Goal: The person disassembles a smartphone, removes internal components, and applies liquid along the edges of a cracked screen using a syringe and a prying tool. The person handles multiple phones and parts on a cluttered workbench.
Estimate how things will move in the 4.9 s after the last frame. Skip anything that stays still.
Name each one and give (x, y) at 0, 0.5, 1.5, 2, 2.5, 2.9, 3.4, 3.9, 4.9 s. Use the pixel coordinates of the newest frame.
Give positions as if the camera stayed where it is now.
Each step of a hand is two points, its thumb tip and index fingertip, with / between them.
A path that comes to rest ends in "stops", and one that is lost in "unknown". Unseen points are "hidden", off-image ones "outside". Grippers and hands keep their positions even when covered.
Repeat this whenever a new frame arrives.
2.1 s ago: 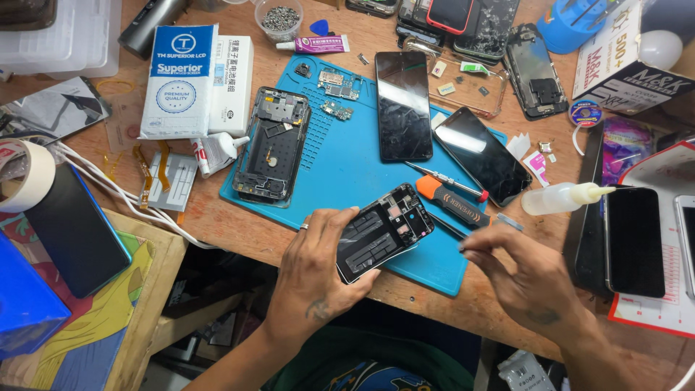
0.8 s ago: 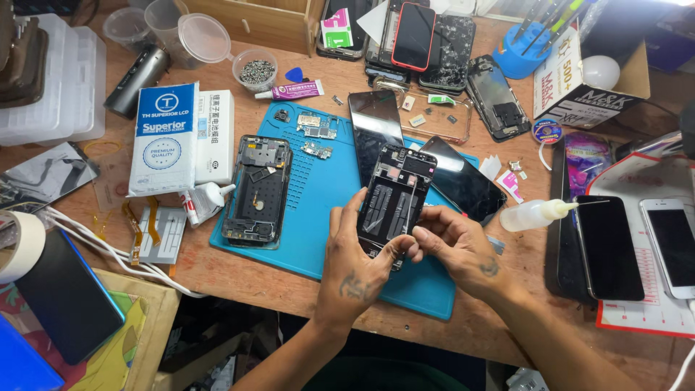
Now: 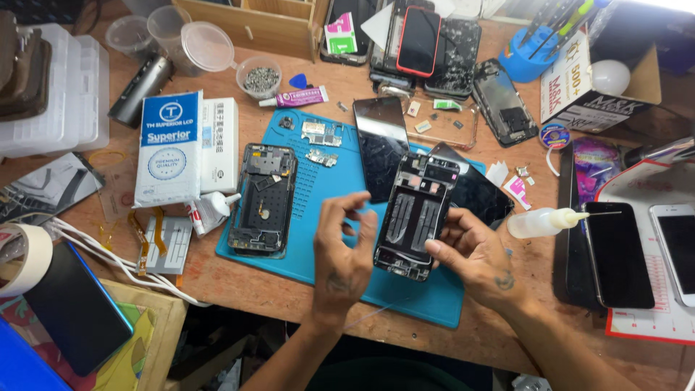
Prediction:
black phone midframe: (416, 215) (444, 203) (422, 223) (416, 223) (414, 220) (401, 210) (389, 207) (391, 211) (404, 222)
thin antenna cable: (369, 315) (388, 301) hidden hidden (412, 263) (400, 237) (411, 245) (408, 236) (401, 218)
left hand: (374, 213)/(370, 197) (391, 309)/(380, 294) (403, 215)/(390, 191) (414, 235)/(362, 190) (416, 234)/(400, 234) (408, 224)/(393, 225) (402, 227)/(387, 219) (412, 236)/(391, 216) (418, 249)/(400, 219)
right hand: (430, 245)/(427, 217) (456, 235)/(451, 208) (430, 255)/(424, 225) (431, 256)/(425, 223) (432, 246)/(425, 213) (428, 250)/(430, 237) (443, 246)/(443, 241) (416, 270)/(417, 259) (425, 253)/(434, 221)

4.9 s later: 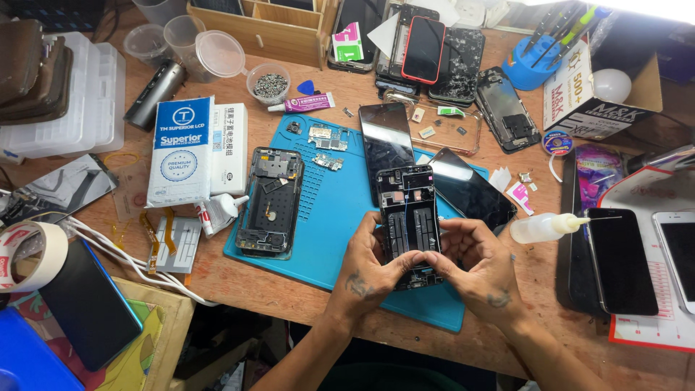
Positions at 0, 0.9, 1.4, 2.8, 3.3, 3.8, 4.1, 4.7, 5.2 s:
black phone midframe: (409, 226) (403, 223) (402, 223) (92, 179) (103, 187) (123, 193) (131, 196) stops
thin antenna cable: (407, 223) (437, 215) (436, 209) hidden hidden hidden hidden hidden hidden
left hand: (423, 253)/(405, 223) (420, 244)/(403, 217) (416, 242)/(399, 219) (104, 190)/(61, 181) (112, 188)/(62, 183) (110, 175)/(62, 164) (339, 186)/(321, 161) (413, 161)/(364, 115) (443, 168)/(419, 148)
right hand: (430, 258)/(440, 226) (426, 263)/(428, 223) (446, 253)/(429, 226) (419, 277)/(416, 241) (417, 283)/(414, 253) (430, 267)/(432, 242) (438, 269)/(442, 245) (444, 261)/(444, 246) (442, 259)/(444, 248)

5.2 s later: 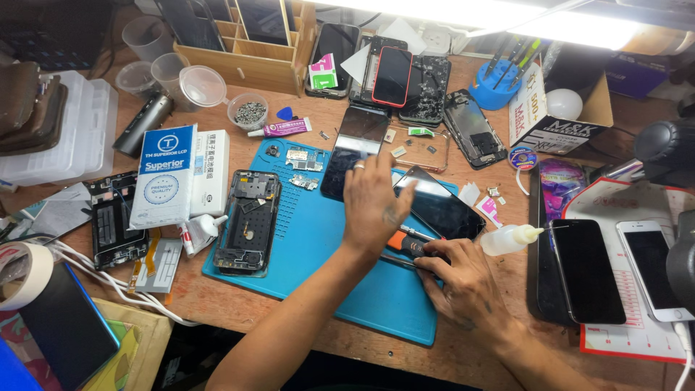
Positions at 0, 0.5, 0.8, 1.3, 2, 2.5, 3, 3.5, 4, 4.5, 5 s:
cracked smartphone with gold edges: (441, 206) (442, 203) (450, 210) (377, 159) (347, 267) (324, 275) (328, 284) (352, 283) (357, 284) stops
orange and black prying tool: (413, 247) (413, 247) (413, 247) (413, 247) (426, 246) (416, 287) (441, 268) (484, 259) (484, 284) (457, 266) (462, 262)
left hand: (415, 183)/(392, 165) (435, 206)/(406, 160) (442, 218)/(408, 182) (359, 143)/(364, 145) (327, 233)/(319, 208) (306, 221)/(333, 232) (328, 236)/(347, 229) (391, 310)/(378, 235) (370, 312)/(345, 254) (367, 312)/(340, 260) (369, 314)/(342, 261)
right hand: (419, 272)/(420, 261) (418, 275)/(418, 261) (419, 275)/(418, 261) (419, 275)/(420, 263) (429, 264)/(434, 241) (422, 293)/(419, 272) (435, 271)/(435, 241) (462, 262)/(436, 242) (436, 286)/(434, 264) (418, 268)/(413, 256) (421, 264)/(417, 258)

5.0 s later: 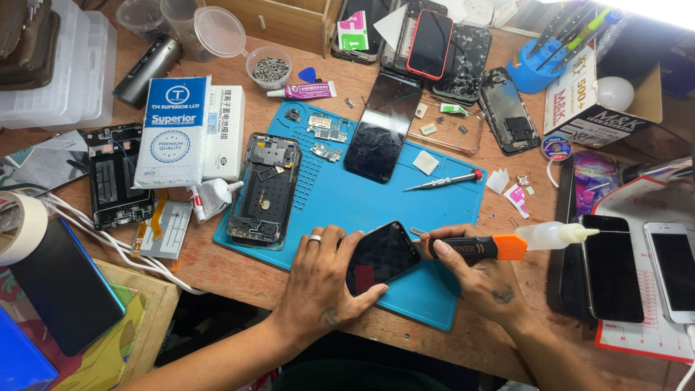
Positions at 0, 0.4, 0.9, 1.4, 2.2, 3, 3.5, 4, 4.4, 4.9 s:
cracked smartphone with gold edges: (370, 262) (371, 261) (370, 261) (368, 262) (369, 262) (375, 264) (375, 269) (376, 254) (376, 246) (379, 233)
orange and black prying tool: (476, 248) (477, 249) (461, 257) (471, 242) (464, 249) (470, 223) (452, 218) (440, 214) stops
needle-tip squeeze bottle: (552, 236) (552, 236) (552, 236) (552, 236) (552, 236) (552, 236) (552, 236) (552, 236) (547, 233) (458, 243)
left hand: (382, 292)/(358, 237) (382, 292)/(359, 236) (383, 291)/(358, 239) (388, 294)/(356, 237) (385, 289)/(359, 240) (393, 302)/(378, 232) (369, 308)/(347, 243) (369, 289)/(348, 231) (357, 292)/(330, 225) (355, 264)/(337, 208)
right hand: (438, 246)/(431, 241) (438, 246)/(433, 240) (426, 249)/(425, 240) (431, 238)/(429, 235) (424, 239)/(426, 235) (470, 227)/(471, 218) (448, 229)/(461, 205) (617, 255)/(674, 235) (532, 242)/(576, 215) (457, 264)/(463, 222)

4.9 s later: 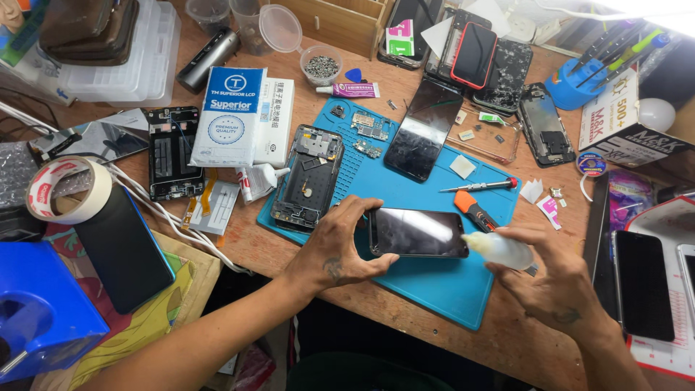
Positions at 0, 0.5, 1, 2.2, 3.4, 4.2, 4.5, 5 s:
needle-tip squeeze bottle: (500, 250) (471, 257) (472, 258) (474, 278) (495, 282) (531, 288) (537, 290) (501, 287)
left hand: (393, 261)/(378, 206) (396, 274)/(381, 209) (397, 273)/(382, 209) (398, 275)/(381, 212) (395, 274)/(382, 211) (396, 275)/(384, 214) (397, 274)/(383, 213) (403, 271)/(387, 208)
right hand: (493, 271)/(503, 231) (480, 284)/(464, 242) (484, 283)/(463, 246) (479, 281)/(465, 267) (494, 277)/(482, 268) (529, 281)/(520, 275) (541, 286)/(533, 283) (488, 304)/(495, 269)

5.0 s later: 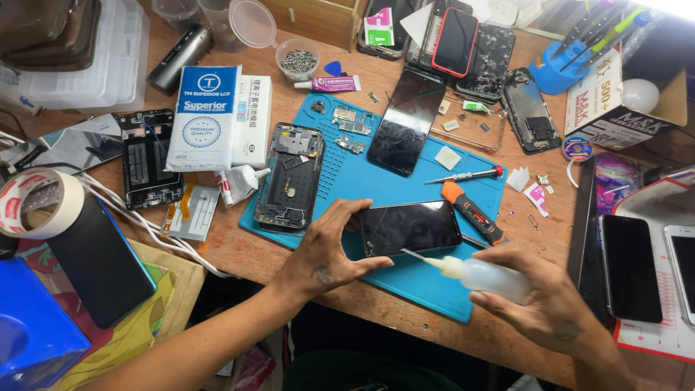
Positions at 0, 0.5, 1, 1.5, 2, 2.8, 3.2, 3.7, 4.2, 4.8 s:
needle-tip squeeze bottle: (489, 279) (454, 268) (450, 266) (443, 252) (439, 237) (441, 234) (463, 233) (505, 233) (531, 236) (540, 257)
right hand: (477, 297)/(482, 261) (441, 285)/(442, 253) (438, 281)/(438, 252) (429, 269)/(431, 238) (425, 253)/(429, 221) (426, 248)/(434, 214) (446, 246)/(455, 214) (488, 243)/(496, 219) (516, 241)/(527, 219) (523, 261)/(532, 244)

